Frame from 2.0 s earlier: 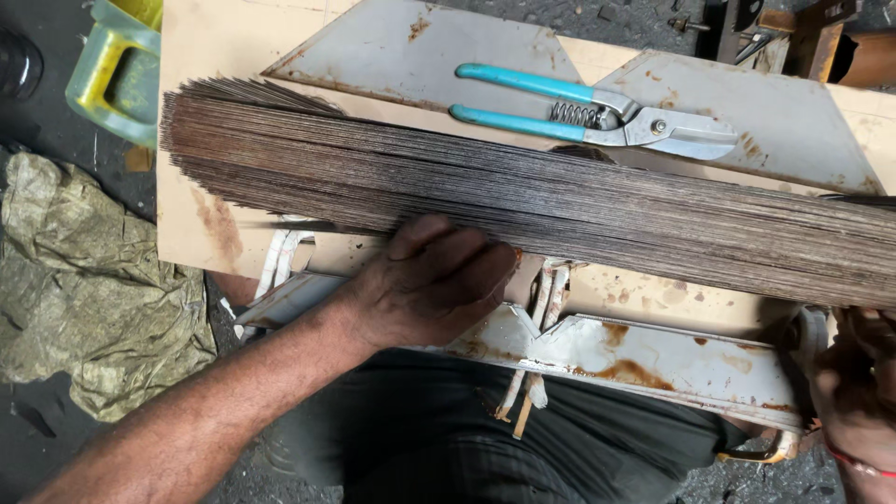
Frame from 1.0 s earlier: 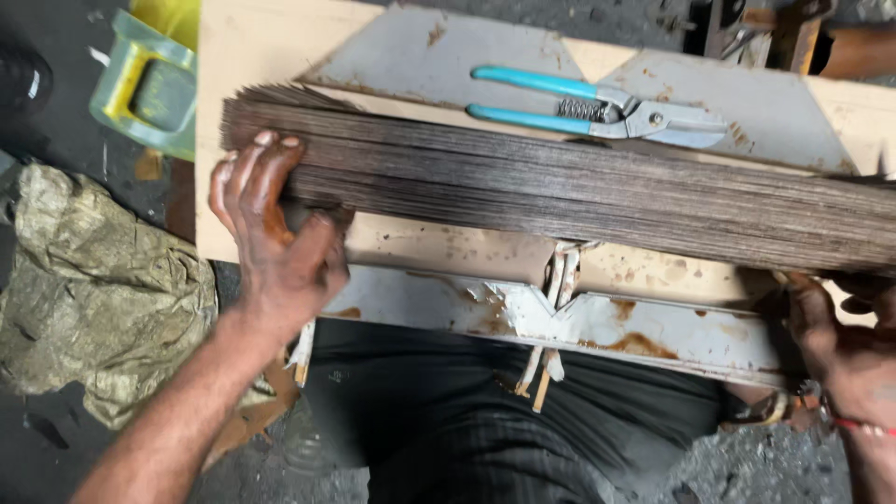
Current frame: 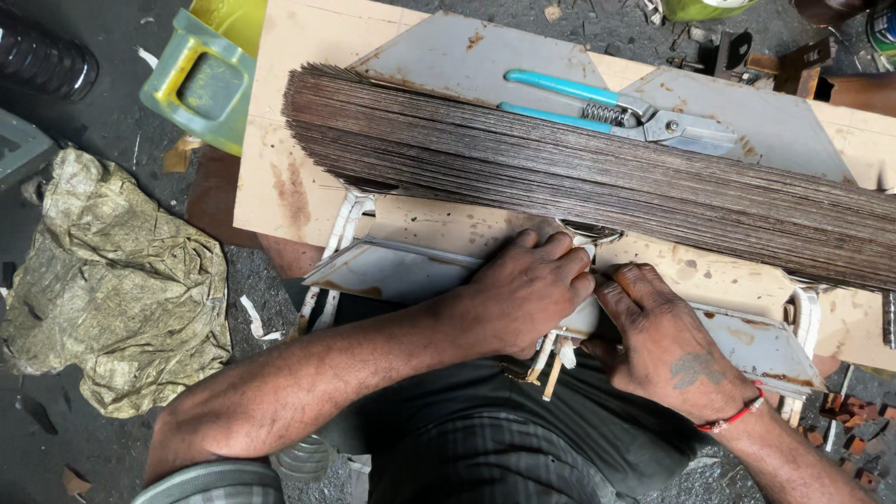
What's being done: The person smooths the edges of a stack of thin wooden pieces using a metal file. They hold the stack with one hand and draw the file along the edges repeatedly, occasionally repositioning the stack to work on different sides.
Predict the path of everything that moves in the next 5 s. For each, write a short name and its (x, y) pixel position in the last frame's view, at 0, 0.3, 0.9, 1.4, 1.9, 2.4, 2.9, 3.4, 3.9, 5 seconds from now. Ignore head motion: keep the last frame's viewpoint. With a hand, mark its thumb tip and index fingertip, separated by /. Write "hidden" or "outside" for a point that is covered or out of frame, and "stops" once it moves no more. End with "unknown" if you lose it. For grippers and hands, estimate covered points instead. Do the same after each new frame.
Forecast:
thin notched steel lamination strip: (571, 316) (578, 325) (563, 263) (508, 258) (467, 224) (477, 234) (484, 244) (475, 241) (446, 233) (552, 244)
left hand: (532, 334)/(574, 284) (541, 328)/(568, 296) (337, 265)/(347, 241) (348, 241)/(347, 222) (345, 252)/(281, 171) (350, 260)/(284, 181) (358, 199)/(262, 137) (352, 189)/(271, 126) (347, 198)/(283, 126) (290, 190)/(284, 178)
right hand: (591, 352)/(597, 283) (598, 356)/(598, 295) (666, 298)/(663, 269) (478, 259)/(467, 240) (437, 206)/(433, 179) (431, 239)/(423, 213) (420, 257)/(417, 232) (425, 240)/(414, 208) (390, 195)/(374, 174) (651, 278)/(683, 278)

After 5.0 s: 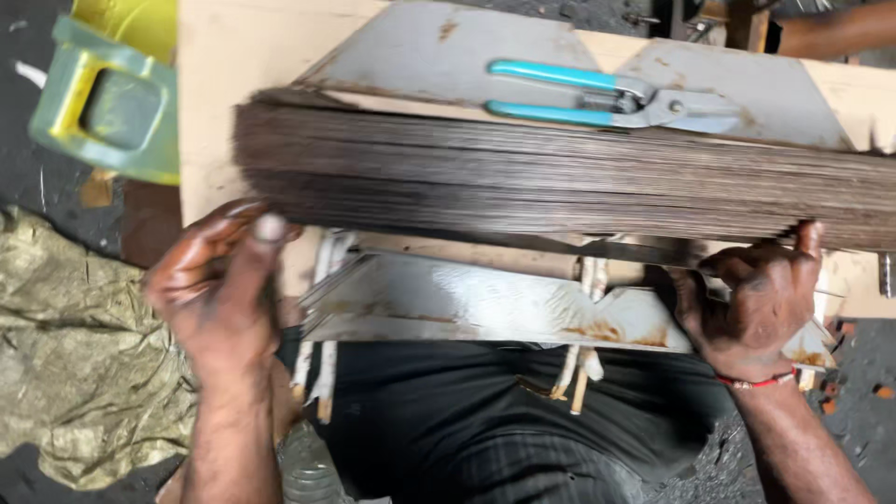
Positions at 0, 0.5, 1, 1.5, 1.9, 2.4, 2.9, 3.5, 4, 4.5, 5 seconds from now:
thin notched steel lamination strip: (581, 246) (597, 239) (593, 243) (596, 239) (603, 235) (599, 239) (593, 237) hidden hidden hidden hidden
thin notched steel lamination strip: (588, 322) (588, 322) (588, 322) (588, 322) (588, 322) (588, 322) (588, 322) (579, 317) (570, 319) (551, 313) (591, 276)
left hand: (267, 228)/(258, 215) (293, 223)/(249, 214) (300, 227)/(252, 213) (299, 225)/(250, 213) (449, 251)/(457, 249) (447, 264)/(455, 255) (479, 252)/(466, 262) (537, 343)/(568, 275) (529, 338)/(562, 288) (482, 336)/(505, 293) (690, 310)/(731, 280)
right hand: (674, 260)/(713, 259) (699, 266)/(746, 260) (656, 272)/(702, 260) (642, 272)/(685, 255) (732, 266)/(723, 247) (719, 276)/(714, 251) (713, 291)/(713, 249) (622, 357)/(604, 300) (631, 342)/(590, 296) (759, 376)/(742, 337) (799, 307)/(810, 305)

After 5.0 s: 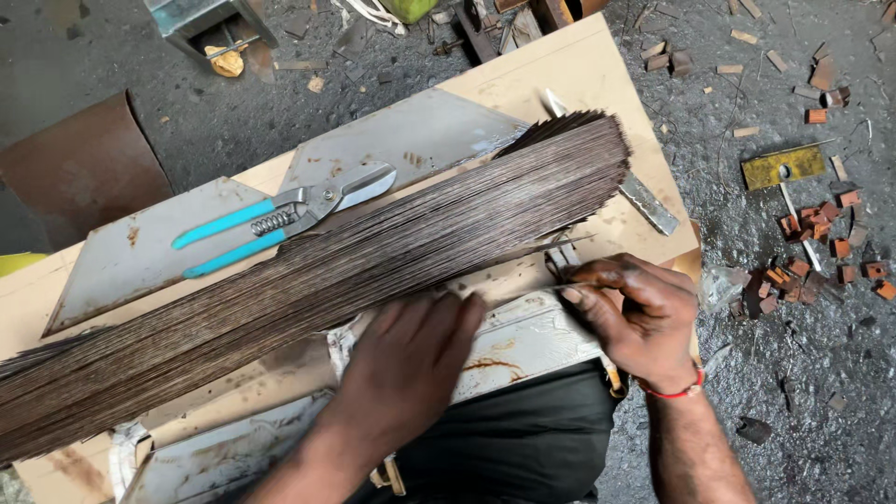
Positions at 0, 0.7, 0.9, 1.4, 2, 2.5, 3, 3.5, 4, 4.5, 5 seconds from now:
thin notched steel lamination strip: (343, 367) (331, 386) (333, 384) (332, 381) (354, 317) (356, 315) (361, 316) (364, 320) (353, 311) (356, 316) (346, 317)
left hand: (442, 356)/(457, 314) (505, 327)/(509, 293) (515, 328)/(509, 305) (508, 324)/(511, 303) (527, 264)/(551, 223) (559, 253)/(565, 222) (578, 249)/(576, 217) (363, 327)/(360, 322) (299, 342)/(291, 341) (291, 342)/(278, 355) (291, 363)/(279, 374)
right hand: (575, 291)/(584, 283) (577, 236)/(595, 232) (576, 238)/(596, 231) (577, 233)/(598, 228) (578, 238)/(599, 230) (575, 237)/(597, 226) (574, 238)/(600, 233) (603, 253)/(615, 239) (606, 252)/(609, 231) (604, 256)/(609, 228) (591, 250)/(596, 222)

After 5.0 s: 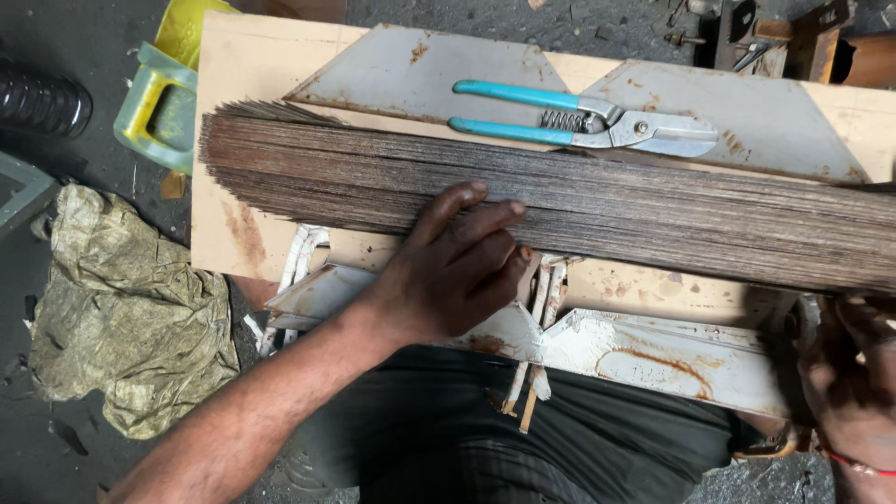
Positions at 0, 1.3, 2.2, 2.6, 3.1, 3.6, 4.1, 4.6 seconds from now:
thin notched steel lamination strip: (540, 347) (540, 347) (540, 347) (544, 340) (548, 346) (532, 442) (542, 396) (527, 283)
left hand: (515, 269)/(505, 274) (483, 261)/(469, 275) (431, 274)/(418, 272) (466, 350)/(484, 291) (492, 355)/(539, 329) (504, 471)/(518, 406) (412, 385)/(419, 366) (284, 272)/(277, 255)
right hand: (821, 331)/(849, 309) (776, 327)/(788, 310) (659, 347)/(655, 320) (582, 374)/(570, 298) (583, 375)/(574, 318) (592, 475)/(563, 404) (633, 414)/(649, 371) (617, 298)/(615, 270)

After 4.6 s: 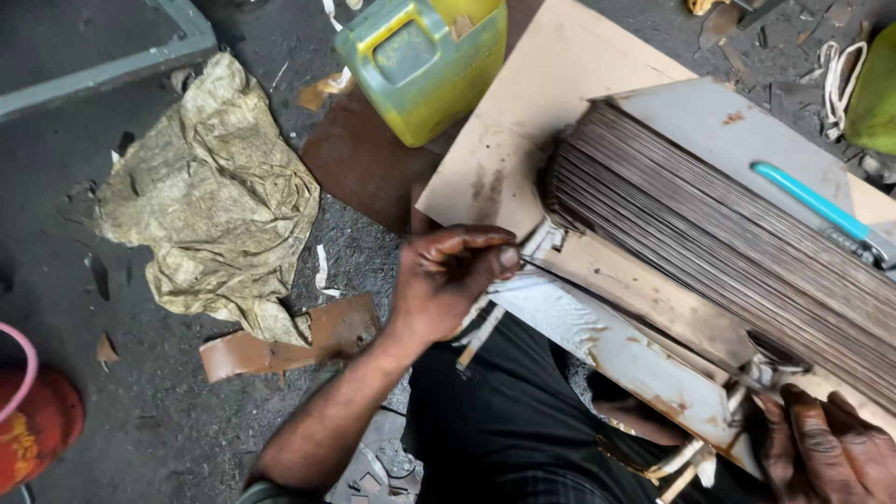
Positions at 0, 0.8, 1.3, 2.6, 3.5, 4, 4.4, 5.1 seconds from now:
thin notched steel lamination strip: (735, 378) (714, 309) (690, 282) (781, 375) (768, 378) (760, 361) (775, 367) (762, 369)
left hand: (511, 260)/(514, 242) (542, 275)/(518, 173) (537, 277)/(528, 191) (509, 208)/(499, 186) (520, 226)/(494, 204) (557, 230)/(543, 208) (579, 272)/(599, 268) (626, 291)/(601, 291)
right hand: (767, 419)/(781, 393) (657, 289)/(673, 263) (629, 249)/(632, 222) (834, 449)/(893, 469) (782, 433)/(857, 453) (874, 449)/outside (852, 466)/(884, 450) (852, 490)/(884, 469)

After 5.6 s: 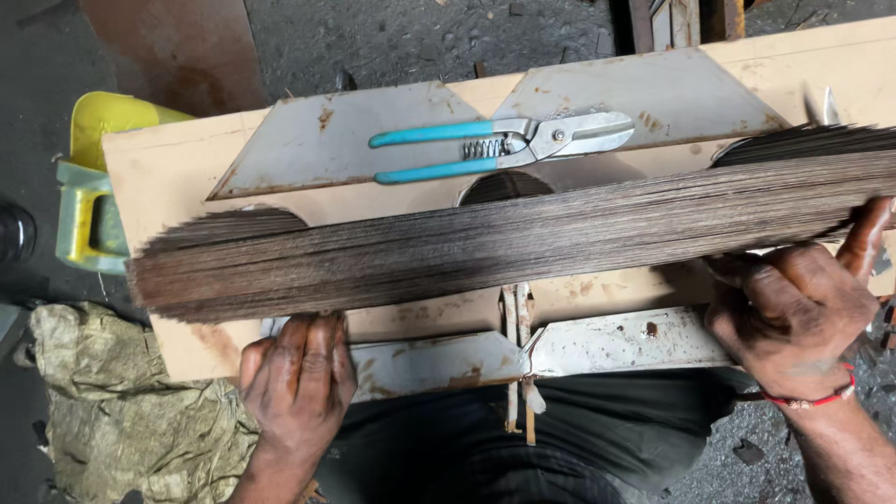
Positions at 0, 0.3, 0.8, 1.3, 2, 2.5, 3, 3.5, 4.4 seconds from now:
thin notched steel lamination strip: (525, 361) (525, 361) (525, 368) (524, 341) (531, 292) (584, 299) (554, 292) (572, 286) (588, 279)
left hand: (340, 326)/(330, 311) (386, 373)/(361, 324) (444, 398)/(439, 343) (444, 390)/(433, 333) (469, 321)/(495, 285) (736, 285)/(755, 268) (810, 287)/(808, 278) (801, 277)/(816, 266) (557, 295)/(561, 283)
right hand: (729, 299)/(731, 273) (651, 338)/(658, 298) (593, 375)/(578, 332) (655, 364)/(632, 332) (795, 291)/(792, 288) (785, 276)/(815, 252) (775, 271)/(798, 255) (773, 276)/(781, 266) (875, 299)/(889, 284)

